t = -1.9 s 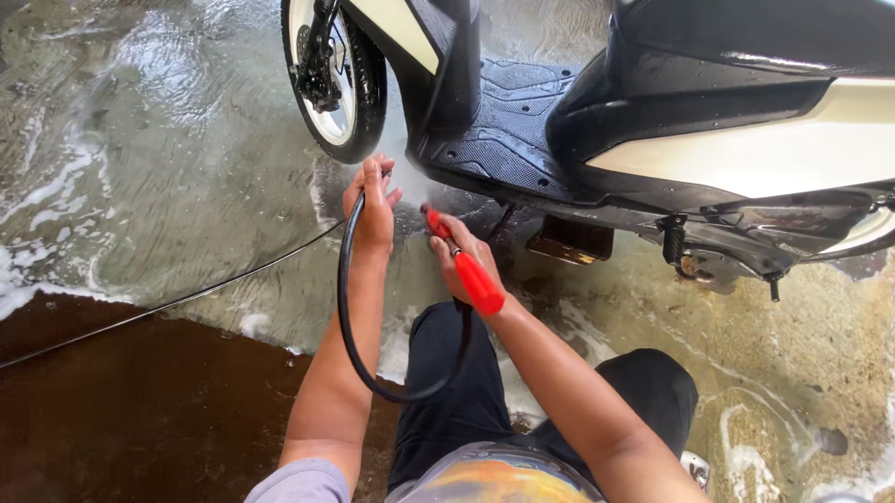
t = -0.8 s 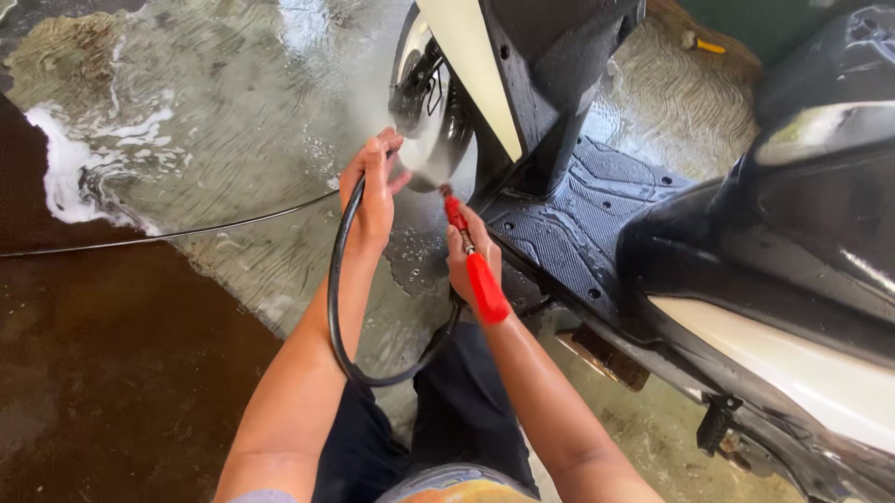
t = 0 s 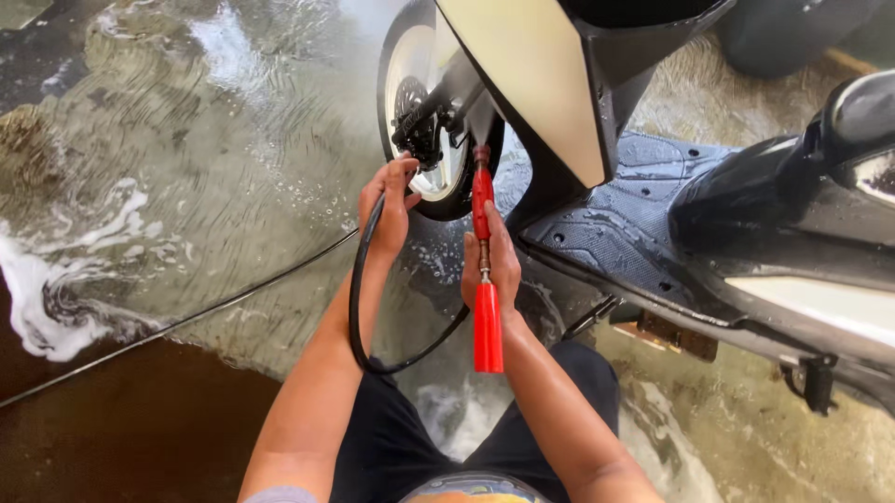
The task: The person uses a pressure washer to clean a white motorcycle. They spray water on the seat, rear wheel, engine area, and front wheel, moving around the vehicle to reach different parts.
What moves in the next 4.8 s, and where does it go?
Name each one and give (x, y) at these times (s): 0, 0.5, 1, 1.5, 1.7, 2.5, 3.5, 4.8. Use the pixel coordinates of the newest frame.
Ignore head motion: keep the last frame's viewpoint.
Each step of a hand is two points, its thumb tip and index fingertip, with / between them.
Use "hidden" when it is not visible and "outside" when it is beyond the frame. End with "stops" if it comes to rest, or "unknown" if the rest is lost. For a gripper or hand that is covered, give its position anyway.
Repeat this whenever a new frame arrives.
red pressure washer spray gun: (484, 263) (459, 257) (465, 264) (480, 267) (470, 262) (483, 264) (472, 283) (470, 267)
black pressure hose: (354, 307) (337, 292) (332, 280) (325, 283) (333, 292) (383, 281) (333, 252) (343, 275)
left hand: (394, 163)/(411, 156) (400, 157)/(419, 157) (414, 160)/(427, 163) (405, 156)/(414, 154) (420, 148)/(424, 142) (469, 155)/(470, 151) (439, 145)/(451, 149) (421, 155)/(430, 150)
right hand: (469, 234)/(489, 203) (446, 226)/(467, 194) (463, 235)/(488, 213) (472, 235)/(491, 222) (459, 230)/(478, 214) (473, 238)/(490, 217) (469, 242)/(504, 234) (461, 242)/(488, 220)

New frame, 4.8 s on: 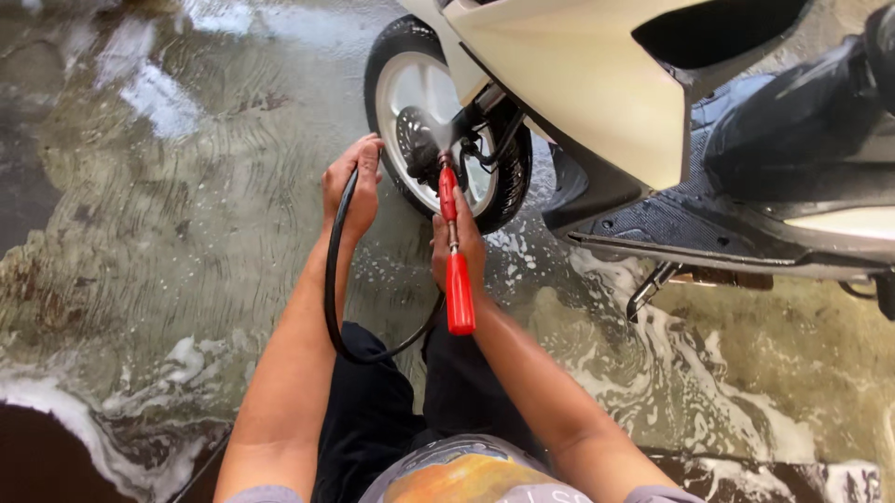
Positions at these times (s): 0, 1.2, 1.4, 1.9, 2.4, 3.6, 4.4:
red pressure washer spray gun: (453, 245) (426, 285) (412, 293) (434, 326) (401, 314) (518, 298) (514, 280)
black pressure hose: (330, 293) (325, 290) (321, 292) (334, 281) (316, 278) (371, 269) (539, 340)
left hand: (368, 147)/(375, 141) (414, 182)/(422, 179) (420, 185)/(429, 182) (427, 179)/(441, 181) (421, 177)/(435, 185) (442, 187)/(441, 181) (475, 212)/(471, 207)
right hand: (436, 222)/(456, 192) (416, 264)/(435, 238) (406, 268)/(426, 240) (445, 294)/(474, 274) (408, 280)/(431, 254) (531, 266)/(542, 241) (539, 280)/(523, 239)

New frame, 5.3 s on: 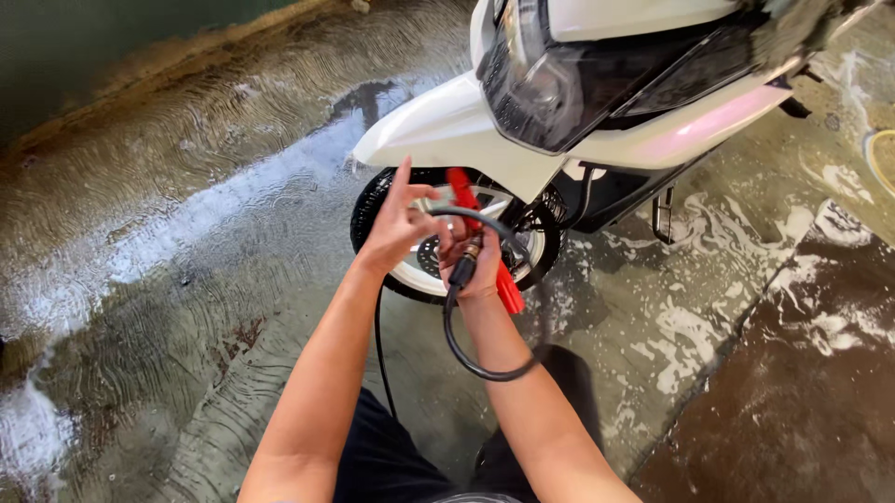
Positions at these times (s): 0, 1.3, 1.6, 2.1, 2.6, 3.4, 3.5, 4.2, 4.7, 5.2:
red pressure washer spray gun: (482, 240) (495, 249) (525, 277) (547, 291) (577, 327) (554, 367) (557, 366) (541, 372) (470, 359) (477, 334)
black pressure hose: (534, 272) (555, 281) (492, 267) (504, 270) (391, 355) (359, 424) (354, 435) (341, 436) (318, 387) (314, 342)
motorcycle front wheel with white rim: (450, 238) (450, 238) (450, 238) (490, 252) (487, 255) (489, 296) (486, 294) (485, 289) (459, 245) (463, 231)
left hand: (435, 220)/(403, 164) (388, 177)/(401, 194) (393, 191)/(401, 202) (455, 196)/(426, 191) (449, 241)/(428, 200) (465, 312)/(452, 230) (451, 325)/(438, 236) (471, 341)/(477, 272) (467, 329)/(475, 291) (416, 257)/(417, 263)
right hand: (489, 217)/(463, 205) (496, 227)/(479, 218) (535, 250)/(521, 235) (562, 274)/(548, 252) (570, 295)/(581, 284) (537, 334)/(553, 313) (540, 337)/(554, 316) (523, 343)/(538, 323) (456, 329)/(484, 302) (475, 306)/(501, 286)

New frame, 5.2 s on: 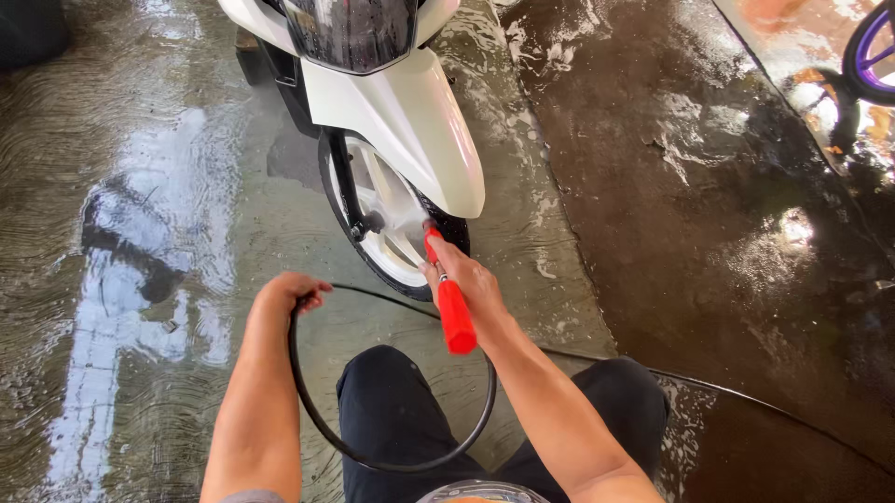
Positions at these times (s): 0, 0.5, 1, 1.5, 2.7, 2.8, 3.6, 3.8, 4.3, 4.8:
red pressure washer spray gun: (445, 282) (465, 289) (462, 288) (492, 267) (521, 188) (521, 181) (449, 141) (447, 135) (420, 150) (382, 141)
black pressure hose: (319, 422) (330, 365) (345, 363) (339, 359) (382, 265) (390, 257) (313, 215) (303, 208) (331, 248) (310, 236)
left hand: (328, 291)/(332, 294) (342, 217)/(343, 221) (358, 208)/(355, 217) (358, 210)/(360, 210) (365, 156)/(372, 160) (371, 150)/(380, 151) (377, 116)/(387, 116) (351, 109)/(363, 119) (384, 100)/(380, 118) (411, 81)/(416, 88)
right hand: (427, 265)/(431, 236) (436, 266)/(439, 234) (429, 266)/(433, 231) (466, 240)/(475, 213) (522, 163)/(509, 147) (521, 155)/(506, 140) (431, 117)/(442, 88) (430, 108)/(439, 79) (404, 122)/(417, 92) (376, 116)/(388, 85)

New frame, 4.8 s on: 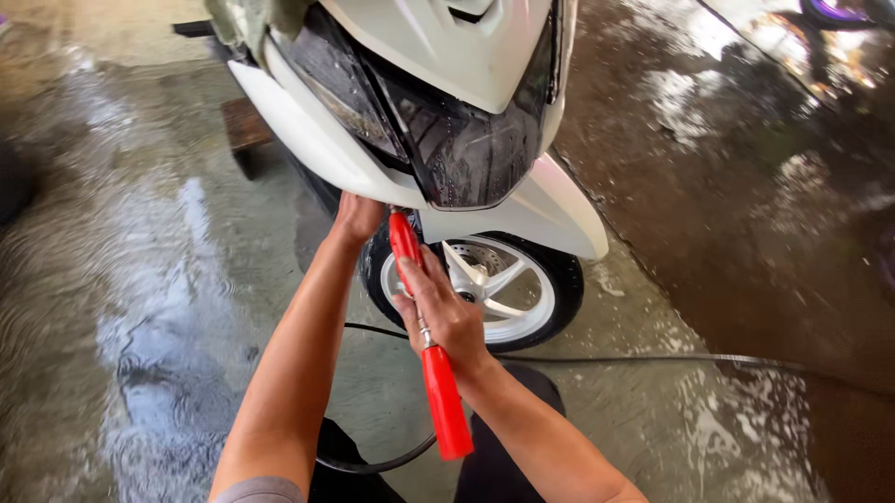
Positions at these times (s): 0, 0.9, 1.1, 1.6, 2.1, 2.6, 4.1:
red pressure washer spray gun: (425, 331) (389, 324) (395, 325) (384, 326) (371, 323) (358, 328) (385, 341)
black pressure hose: (357, 468) (288, 459) (280, 461) (343, 494) (340, 490) (339, 480) (350, 476)
left hand: (390, 187)/(396, 189) (458, 214)/(463, 200) (449, 211)/(463, 212) (465, 213)/(470, 210) (452, 197)/(461, 186) (444, 202)/(454, 196) (483, 248)/(493, 244)
right hand: (398, 292)/(409, 255) (387, 281)/(410, 254) (388, 284)/(409, 257) (378, 291)/(401, 264) (366, 285)/(390, 259) (355, 295)/(379, 265) (395, 301)/(431, 278)

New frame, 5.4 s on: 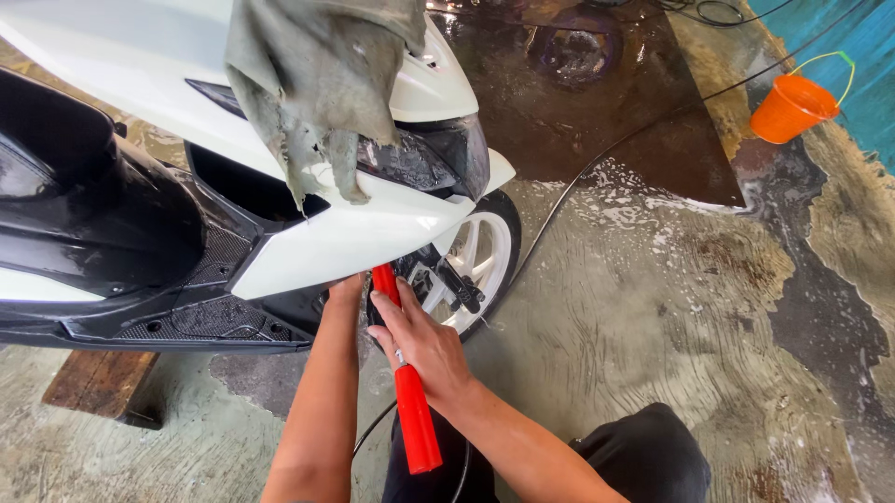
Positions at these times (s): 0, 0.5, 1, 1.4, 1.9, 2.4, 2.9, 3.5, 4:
red pressure washer spray gun: (403, 363) (417, 366) (418, 367) (427, 358) (431, 348) (466, 335) (478, 318) (519, 323) (506, 272)
black pressure hose: (464, 472) (466, 476) (469, 477) (457, 492) outside outside (440, 492) (510, 490) (378, 417)
left hand: (363, 235)/(362, 218) (368, 237)/(363, 222) (380, 234)/(372, 217) (386, 240)/(375, 222) (346, 217)/(363, 205) (349, 224)/(358, 215) (388, 264)/(393, 256) (463, 260)/(463, 241) (492, 281)/(490, 249)
right hand: (371, 331)/(377, 293) (381, 335)/(386, 299) (382, 337)/(388, 301) (393, 331)/(398, 299) (405, 322)/(413, 292) (445, 310)/(449, 284) (455, 297)/(455, 279) (497, 298)/(500, 271) (496, 246)/(508, 221)

